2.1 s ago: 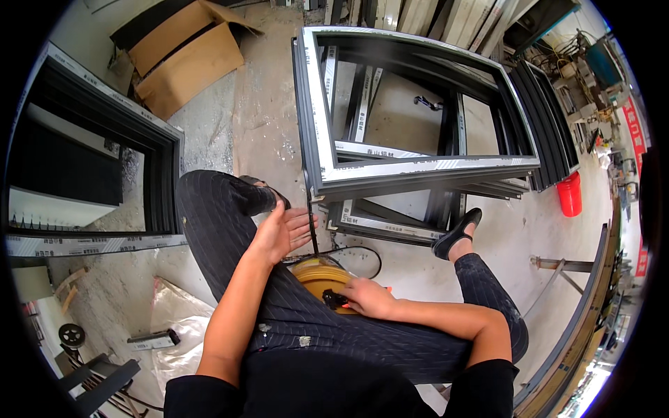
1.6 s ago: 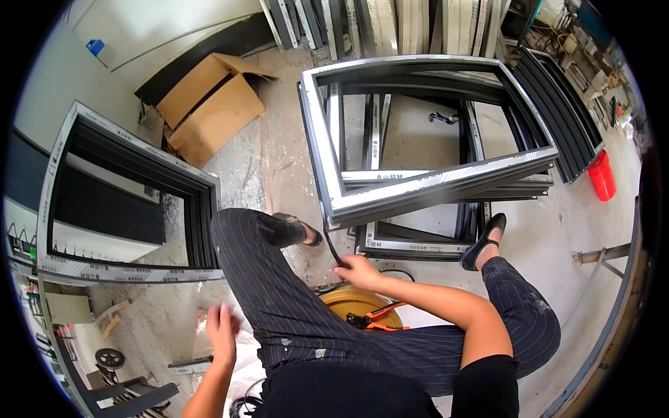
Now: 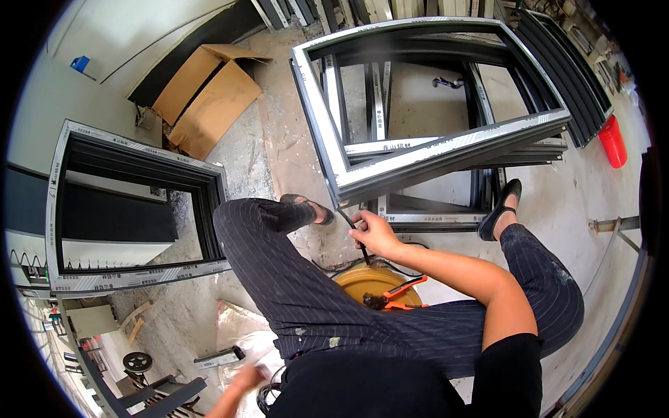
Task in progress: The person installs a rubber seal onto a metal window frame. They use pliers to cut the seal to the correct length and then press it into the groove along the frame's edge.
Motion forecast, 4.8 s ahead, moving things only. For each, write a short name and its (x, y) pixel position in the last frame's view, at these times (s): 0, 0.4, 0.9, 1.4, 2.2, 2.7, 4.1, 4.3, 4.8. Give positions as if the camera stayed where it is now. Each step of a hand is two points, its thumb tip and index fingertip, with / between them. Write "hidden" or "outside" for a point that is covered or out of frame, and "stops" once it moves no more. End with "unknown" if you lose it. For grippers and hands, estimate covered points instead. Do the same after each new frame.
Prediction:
metal window frame with white protective tape: (425, 101) (425, 101) (425, 101) (425, 101) (425, 101) (425, 101) (391, 90) (378, 91) (391, 95)
black rubber seal strip: (356, 232) (345, 228) (345, 229) (348, 228) (356, 209) (362, 208) (411, 141) (421, 150) (516, 183)
left hand: (261, 375)/(259, 369) (314, 195)/(316, 199) (329, 193)/(333, 198) (336, 205)/(338, 211) (340, 207)/(343, 214) (346, 205)/(349, 209) (262, 153)/(269, 159) stops
right hand: (348, 233)/(352, 226) (347, 235)/(350, 232) (351, 238)/(351, 236) (351, 235)/(352, 232) (366, 209)/(367, 205) (386, 211)/(380, 206) (427, 141)/(431, 139) (453, 152)/(444, 137) (555, 183)/(555, 167)

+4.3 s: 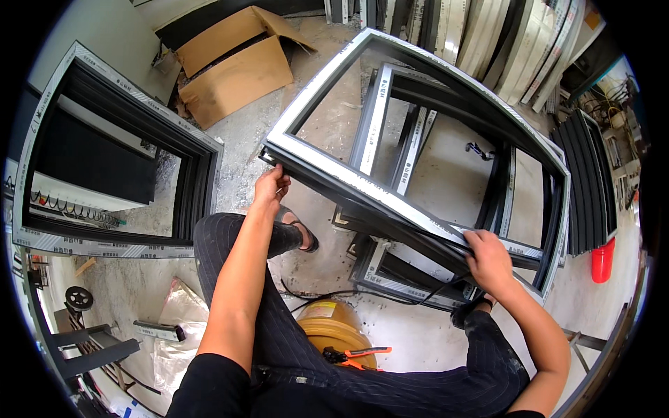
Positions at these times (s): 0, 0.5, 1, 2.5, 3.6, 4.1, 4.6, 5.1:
metal window frame with white protective tape: (426, 152) (441, 163) (459, 170) (481, 186) (464, 175) (456, 173) (458, 172) (485, 195)
black rubber seal strip: (444, 240) (511, 306) (529, 293) (518, 316) (520, 317) (523, 313) (515, 313) (520, 326)
left hand: (280, 163)/(283, 170) (276, 157)/(280, 166) (319, 184)/(319, 195) (375, 215)/(374, 221) (328, 188)/(320, 206) (275, 157)/(272, 171) (364, 230)/(360, 242) (423, 246)/(421, 249)
right hand: (473, 256)/(472, 238) (540, 307)/(548, 294) (555, 306)/(558, 302) (547, 306)/(546, 307) (546, 306)/(545, 308) (550, 304)/(551, 301) (546, 311)/(546, 308) (542, 316)/(542, 315)

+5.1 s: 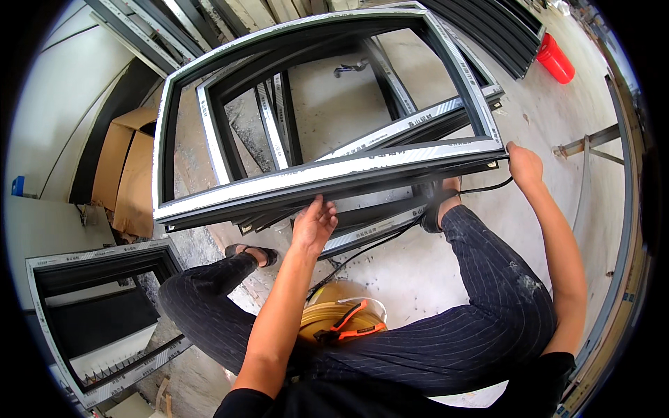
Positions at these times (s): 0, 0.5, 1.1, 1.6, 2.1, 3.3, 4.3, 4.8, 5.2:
metal window frame with white protective tape: (322, 110) (324, 109) (325, 109) (330, 108) (329, 110) (279, 107) (249, 160) stops
black rubber seal strip: (491, 187) (490, 187) (491, 185) (490, 187) (489, 187) (453, 176) (369, 297) stops
left hand: (318, 196)/(322, 199) (319, 196)/(325, 200) (304, 199)/(309, 205) (333, 195)/(338, 198) (361, 190)/(365, 195) (268, 161)/(254, 151) (239, 289)/(260, 291) unknown
right hand: (516, 156)/(515, 155) (514, 156)/(513, 154) (514, 155)/(514, 154) (513, 160)/(511, 157) (514, 160)/(512, 158) (452, 158)/(454, 139) (376, 313)/(376, 297) stops

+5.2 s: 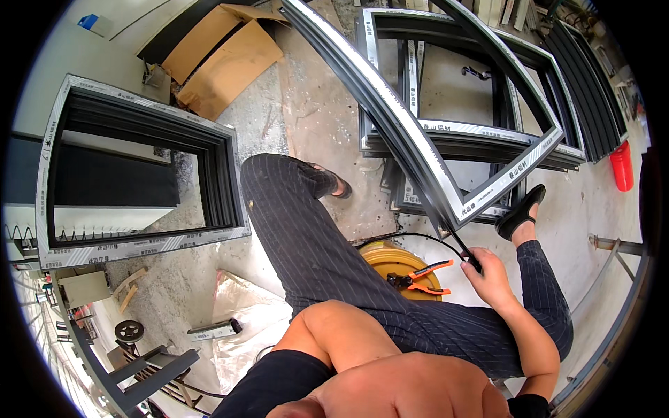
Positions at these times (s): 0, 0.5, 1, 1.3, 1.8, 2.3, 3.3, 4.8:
black rubber seal strip: (465, 251) (467, 247) (469, 250) (466, 251) (458, 249) (455, 251) (458, 250) (449, 251)
left hand: (245, 417)/outside (373, 272)/(431, 337) (361, 113)/(360, 120) (367, 111)/(363, 115) (377, 133)/(365, 145) (384, 137)/(386, 147) (408, 176)/(407, 184) (396, 155)/(401, 166)
right hand: (467, 266)/(468, 257) (467, 264)/(469, 252) (477, 270)/(482, 257) (474, 270)/(476, 259) (465, 275)/(466, 266) (465, 273)/(465, 264) (467, 265)/(468, 257) (462, 266)/(460, 265)

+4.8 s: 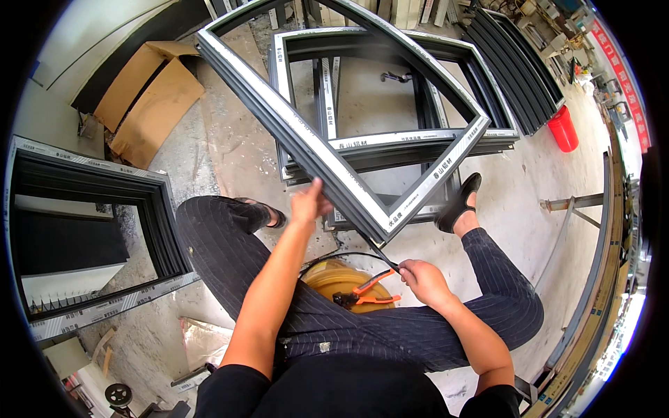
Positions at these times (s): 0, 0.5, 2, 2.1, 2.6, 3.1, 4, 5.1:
orange-handled cutting pliers: (363, 295) (363, 295) (363, 295) (363, 295) (363, 295) (359, 295) (380, 245) (376, 239)
metal window frame with white protective tape: (350, 110) (347, 109) (416, 92) (417, 89) (416, 97) stops
black rubber seal strip: (387, 261) (384, 253) (342, 245) (333, 251) (350, 254) (351, 259) (354, 252) (354, 258)
left hand: (318, 179)/(325, 189) (306, 174)/(324, 180) (331, 214)/(342, 223) (328, 221)/(334, 227) (344, 231)/(345, 235) (343, 233)/(346, 239) (347, 232)/(351, 239) (349, 230)/(353, 239)
right hand: (404, 272)/(402, 271) (428, 222)/(430, 212) (421, 160)/(426, 174) (422, 163)/(429, 177) (398, 259)/(393, 251) (362, 302)/(354, 288) (378, 258)/(373, 244) (372, 251)/(374, 234)

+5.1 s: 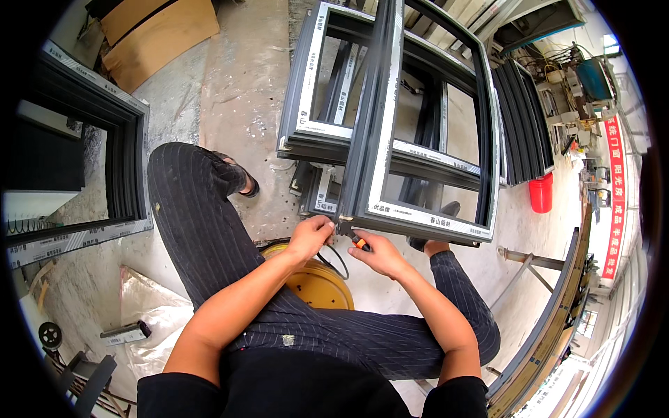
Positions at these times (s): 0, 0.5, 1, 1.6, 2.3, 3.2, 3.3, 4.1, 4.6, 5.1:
orange-handled cutting pliers: (358, 240) (358, 238) (363, 241) (328, 299) (335, 297) stops
metal window frame with white protective tape: (429, 110) (429, 110) (429, 110) (429, 110) (429, 110) (429, 110) (429, 110) (429, 110) (429, 110) (431, 124)
black rubber seal strip: (333, 254) (331, 253) (331, 253) (327, 252) (339, 239) (336, 238) (336, 239) (350, 236) (351, 228) (351, 229)
left hand: (332, 223)/(333, 233) (330, 223)/(326, 230) (331, 224)/(327, 231) (328, 225)/(329, 229) (327, 202)/(323, 209) (339, 205)/(334, 206) (338, 207)/(334, 208) (339, 218)/(335, 224) (338, 207)/(326, 207) (339, 204)/(328, 203)
right hand: (351, 251)/(355, 234) (352, 249)/(353, 229) (363, 249)/(371, 244) (333, 305)/(328, 296) (339, 260)/(336, 259) (337, 259)/(334, 260) (337, 259)/(334, 260) (366, 235)/(370, 232) (368, 237)/(369, 229) (375, 233)/(381, 231)

